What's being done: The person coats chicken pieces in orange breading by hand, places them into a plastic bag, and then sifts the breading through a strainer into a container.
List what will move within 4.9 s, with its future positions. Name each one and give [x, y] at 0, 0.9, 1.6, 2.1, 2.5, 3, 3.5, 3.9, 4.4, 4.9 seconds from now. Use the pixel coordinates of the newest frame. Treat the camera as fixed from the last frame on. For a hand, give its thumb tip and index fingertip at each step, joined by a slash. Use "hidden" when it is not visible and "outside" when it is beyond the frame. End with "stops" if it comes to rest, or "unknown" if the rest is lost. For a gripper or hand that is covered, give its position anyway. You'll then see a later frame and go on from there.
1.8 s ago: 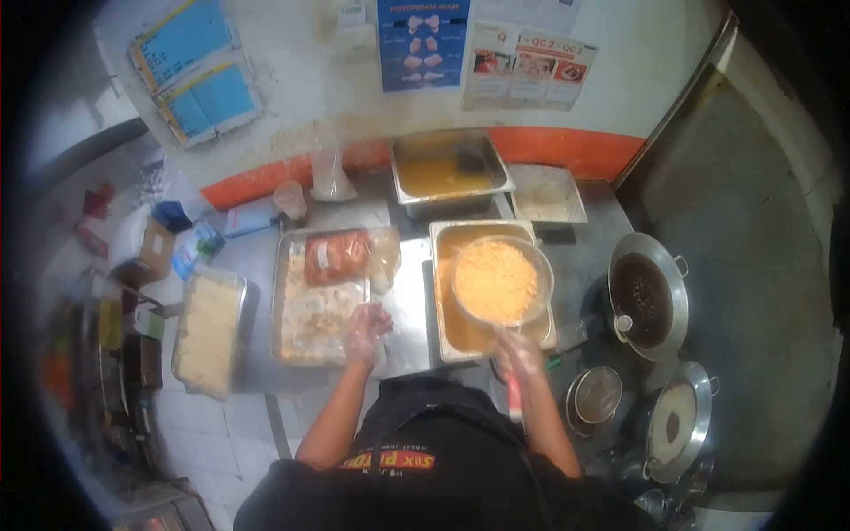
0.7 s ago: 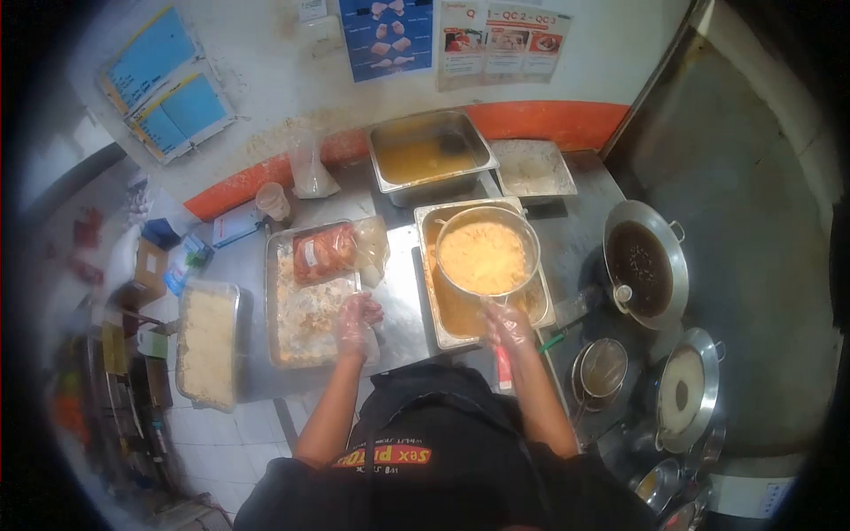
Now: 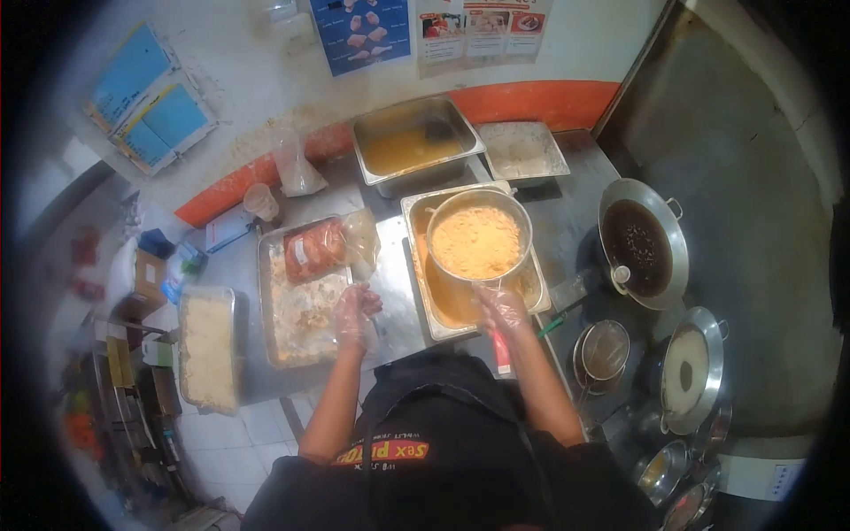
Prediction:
round mesh strainer with red handle: [479, 238] [484, 241] [479, 246] [474, 239] [484, 251] [487, 244] [488, 243] [491, 252] stops
left hand: [355, 292]/[367, 290] [355, 282]/[369, 281] [357, 275]/[371, 274] [356, 287]/[371, 287] [356, 289]/[371, 288] [353, 282]/[369, 279] [357, 280]/[373, 279] [360, 282]/[374, 281] [352, 284]/[365, 281] [352, 284]/[367, 282]
right hand: [480, 287]/[479, 301] [484, 288]/[481, 299] [486, 294]/[485, 310] [477, 290]/[477, 303] [485, 293]/[485, 305] [487, 294]/[485, 309] [486, 294]/[488, 310] [496, 301]/[500, 320] [492, 299]/[494, 313] [490, 296]/[493, 311]

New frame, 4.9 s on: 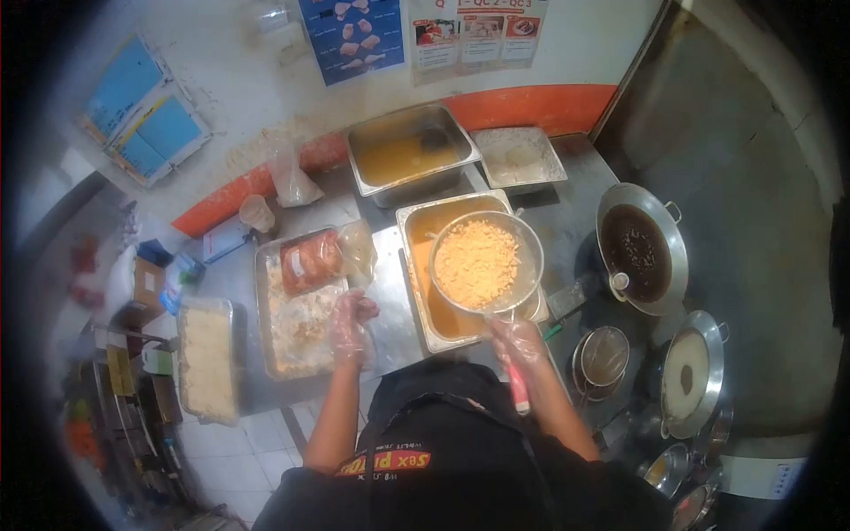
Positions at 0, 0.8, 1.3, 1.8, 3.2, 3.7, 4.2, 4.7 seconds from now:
left hand: [347, 297]/[362, 294] [342, 304]/[354, 300] [342, 313]/[358, 307] [338, 310]/[352, 305] [339, 307]/[355, 302] [332, 312]/[342, 307] [337, 310]/[345, 305] [340, 310]/[350, 304]
right hand: [484, 308]/[488, 323] [480, 308]/[478, 320] [483, 317]/[482, 326] [480, 307]/[477, 318] [490, 313]/[488, 323] [493, 321]/[489, 333] stops

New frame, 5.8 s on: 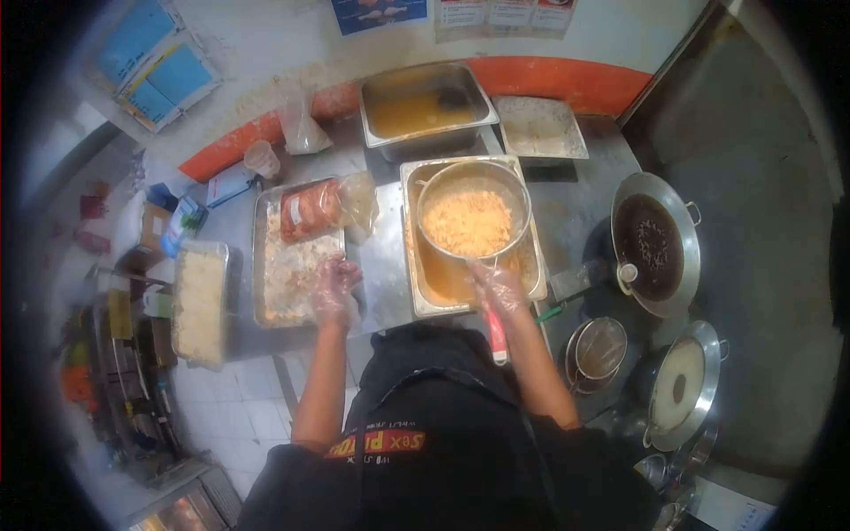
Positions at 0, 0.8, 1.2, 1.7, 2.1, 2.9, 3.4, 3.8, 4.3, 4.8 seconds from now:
round mesh strainer with red handle: [474, 212] [488, 230] [480, 215] [484, 210] [491, 223] [482, 211] [474, 222] [481, 224] stops
left hand: [327, 264]/[343, 259] [326, 257]/[342, 252] [340, 258]/[356, 254] [342, 260]/[355, 256] [338, 250]/[354, 247] [339, 247]/[354, 247] [324, 245]/[338, 243] [317, 241]/[332, 239] [325, 234]/[340, 232] [328, 244]/[338, 240]
right hand: [475, 270]/[472, 275] [496, 268]/[493, 270] [479, 269]/[475, 277] [480, 266]/[480, 283] [488, 281]/[486, 293] [478, 270]/[476, 279] [476, 283]/[476, 303] [474, 278]/[469, 284] [477, 287]/[476, 300] [485, 284]/[480, 301]

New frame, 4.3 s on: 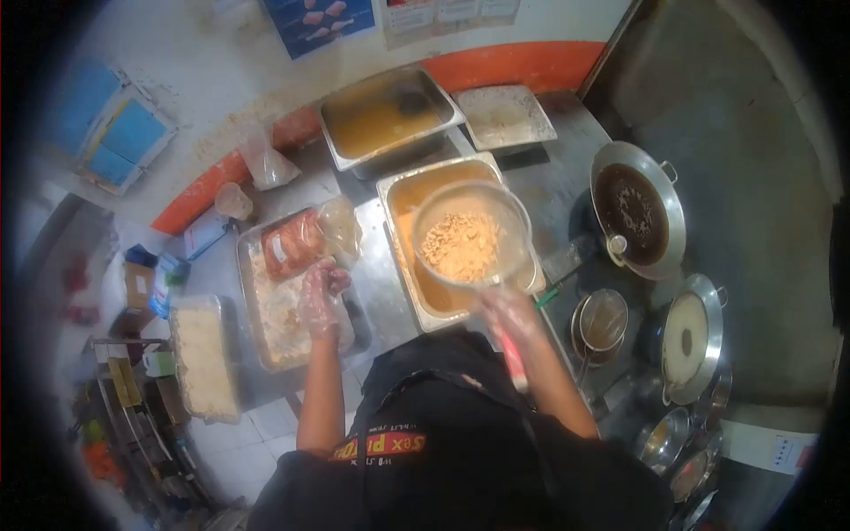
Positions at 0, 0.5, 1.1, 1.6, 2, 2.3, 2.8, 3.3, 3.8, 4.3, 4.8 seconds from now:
round mesh strainer with red handle: [473, 235] [471, 230] [468, 230] [472, 228] [482, 239] [482, 237] [483, 236] [499, 229] [501, 222] [495, 225] [508, 224]
left hand: [316, 270]/[330, 264] [321, 279]/[329, 272] [338, 293]/[347, 279] [342, 301]/[351, 285] [348, 298]/[356, 281] [353, 296]/[368, 286] [356, 301]/[364, 286] [345, 290]/[350, 278] [358, 284]/[360, 273] [360, 261]/[359, 239] [346, 262]/[339, 238]
right hand: [479, 294]/[480, 307] [486, 290]/[485, 307] [482, 287]/[484, 304] [487, 286]/[485, 299] [494, 297]/[497, 313] [494, 294]/[493, 306] [492, 292]/[493, 310] [499, 280]/[494, 302] [500, 276]/[493, 295] [484, 279]/[481, 289] [502, 282]/[496, 288]

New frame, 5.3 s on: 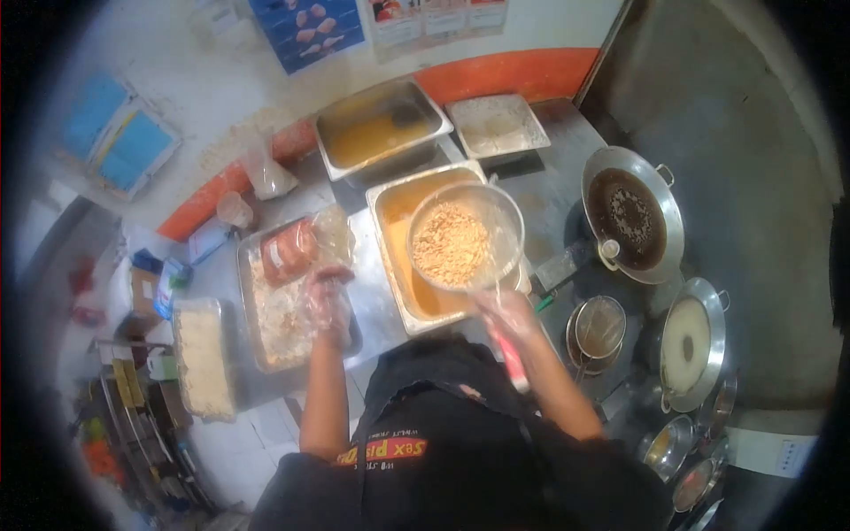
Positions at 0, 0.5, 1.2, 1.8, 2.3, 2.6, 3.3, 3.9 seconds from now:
round mesh strainer with red handle: [466, 238] [468, 240] [456, 248] [455, 234] [460, 237] [450, 228] [468, 241] [455, 237]
left hand: [332, 287]/[336, 269] [331, 298]/[331, 276] [328, 318]/[330, 295] [336, 316]/[339, 295] [338, 329]/[338, 304] [337, 334]/[337, 312] [331, 335]/[332, 316] [291, 336]/[295, 321]

